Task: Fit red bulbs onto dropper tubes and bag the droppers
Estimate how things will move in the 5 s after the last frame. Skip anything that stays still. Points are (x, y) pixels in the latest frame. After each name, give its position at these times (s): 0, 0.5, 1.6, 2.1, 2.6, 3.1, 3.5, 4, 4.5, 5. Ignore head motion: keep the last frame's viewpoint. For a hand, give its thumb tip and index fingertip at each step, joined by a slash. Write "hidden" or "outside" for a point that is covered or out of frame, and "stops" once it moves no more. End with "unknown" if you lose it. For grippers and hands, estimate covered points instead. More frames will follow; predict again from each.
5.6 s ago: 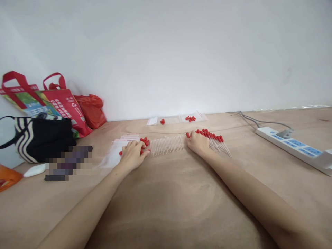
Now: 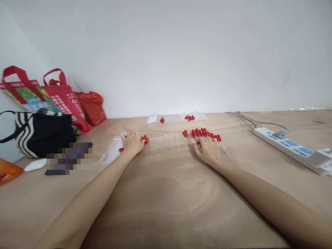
red rubber bulb: hidden (170, 147) (173, 157) (173, 159) (173, 161) (177, 146) (196, 133) (191, 134) hidden hidden
clear glass dropper tube: hidden (183, 147) (182, 156) (181, 158) (180, 160) (185, 151) hidden hidden hidden hidden
left hand: (144, 139)/(141, 142) (168, 149)/(172, 145) (175, 158)/(176, 160) (176, 161)/(177, 162) (176, 162)/(176, 164) (171, 155)/(172, 147) (170, 157)/(170, 151) (170, 157)/(171, 152) (147, 141)/(142, 143) (147, 141)/(144, 142)
right hand: (195, 144)/(197, 145) (193, 152)/(186, 149) (188, 157)/(182, 157) (192, 157)/(183, 158) (183, 159)/(180, 162) (188, 152)/(187, 154) (195, 137)/(196, 137) (189, 136)/(192, 136) (179, 139)/(181, 141) (178, 139)/(181, 141)

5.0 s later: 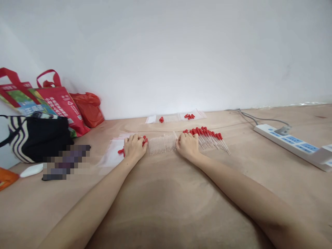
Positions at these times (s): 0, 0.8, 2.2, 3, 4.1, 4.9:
red rubber bulb: (144, 141) (171, 156) (174, 160) (179, 144) hidden hidden
clear glass dropper tube: (176, 137) (188, 151) (182, 159) (188, 148) hidden hidden
left hand: (146, 142)/(144, 143) (172, 158)/(173, 156) (177, 161)/(179, 163) (172, 158)/(170, 152) (157, 146)/(154, 148) (142, 139)/(144, 140)
right hand: (179, 139)/(181, 141) (192, 153)/(189, 152) (187, 160)/(182, 161) (192, 151)/(187, 150) (175, 140)/(179, 141) (177, 139)/(179, 142)

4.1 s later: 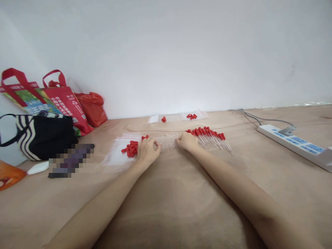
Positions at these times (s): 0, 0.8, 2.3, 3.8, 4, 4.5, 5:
red rubber bulb: hidden (147, 139) (173, 158) (174, 155) (174, 157) (176, 160) (174, 157)
clear glass dropper tube: hidden (179, 135) hidden (182, 155) stops
left hand: (160, 145)/(157, 147) (145, 138)/(147, 139) (174, 158)/(176, 161) (174, 156)/(178, 157) (176, 159)/(178, 159) stops
right hand: (178, 140)/(181, 141) (180, 138)/(182, 141) (201, 135)/(199, 133) (189, 158)/(182, 156) (191, 158)/(182, 157) (192, 157)/(186, 157) (188, 158)/(184, 161)

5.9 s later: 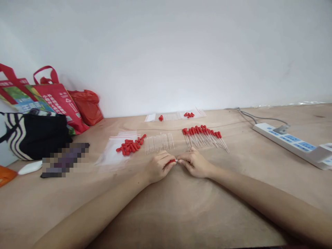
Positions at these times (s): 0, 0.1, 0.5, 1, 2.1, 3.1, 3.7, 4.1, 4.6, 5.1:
red rubber bulb: (172, 161) (172, 159) (197, 124) (190, 132) hidden hidden hidden hidden hidden hidden
clear glass dropper tube: (177, 161) (177, 159) (201, 131) hidden hidden hidden hidden hidden hidden hidden
red rubber bulb: hidden hidden hidden hidden (139, 142) (167, 152) (170, 156) (176, 162) (172, 153) (171, 153)
clear glass dropper tube: hidden hidden hidden hidden (171, 139) (179, 151) (179, 156) (181, 158) (180, 152) (178, 152)
left hand: (175, 162)/(176, 163) (175, 160)/(176, 161) (172, 157)/(174, 151) (171, 158)/(174, 155) (142, 142)/(139, 143) (169, 153)/(170, 154) (172, 157)/(174, 158) (179, 164)/(179, 164) (173, 154)/(174, 153) (172, 153)/(174, 155)
right hand: (180, 161)/(178, 165) (180, 160)/(179, 164) (198, 133)/(198, 133) (189, 135)/(193, 137) (173, 139)/(176, 141) (188, 155)/(181, 153) (185, 158)/(179, 157) (185, 160)/(182, 161) (186, 153)/(183, 153) (186, 155)/(181, 155)

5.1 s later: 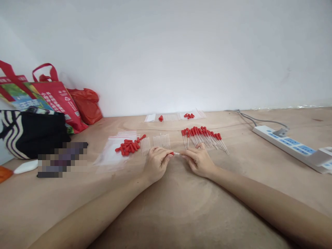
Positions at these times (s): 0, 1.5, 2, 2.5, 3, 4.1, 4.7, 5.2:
red rubber bulb: (171, 154) (174, 160) (206, 132) hidden hidden hidden hidden hidden
red rubber bulb: hidden (143, 137) (143, 137) (143, 137) (144, 136) (168, 153) (171, 156) (172, 159)
clear glass dropper tube: hidden hidden hidden hidden (170, 139) (180, 155) (179, 156) (179, 159)
left hand: (172, 155)/(174, 156) (174, 160)/(174, 159) (171, 160)/(174, 155) (162, 149)/(163, 149) (145, 135)/(143, 137) (170, 155)/(172, 156) (172, 157)/(174, 159) (174, 160)/(174, 162)
right hand: (185, 157)/(181, 157) (181, 161)/(183, 163) (204, 132)/(205, 132) (176, 138)/(178, 139) (172, 142)/(173, 140) (186, 155)/(183, 155) (186, 157)/(182, 157) (185, 160)/(183, 163)

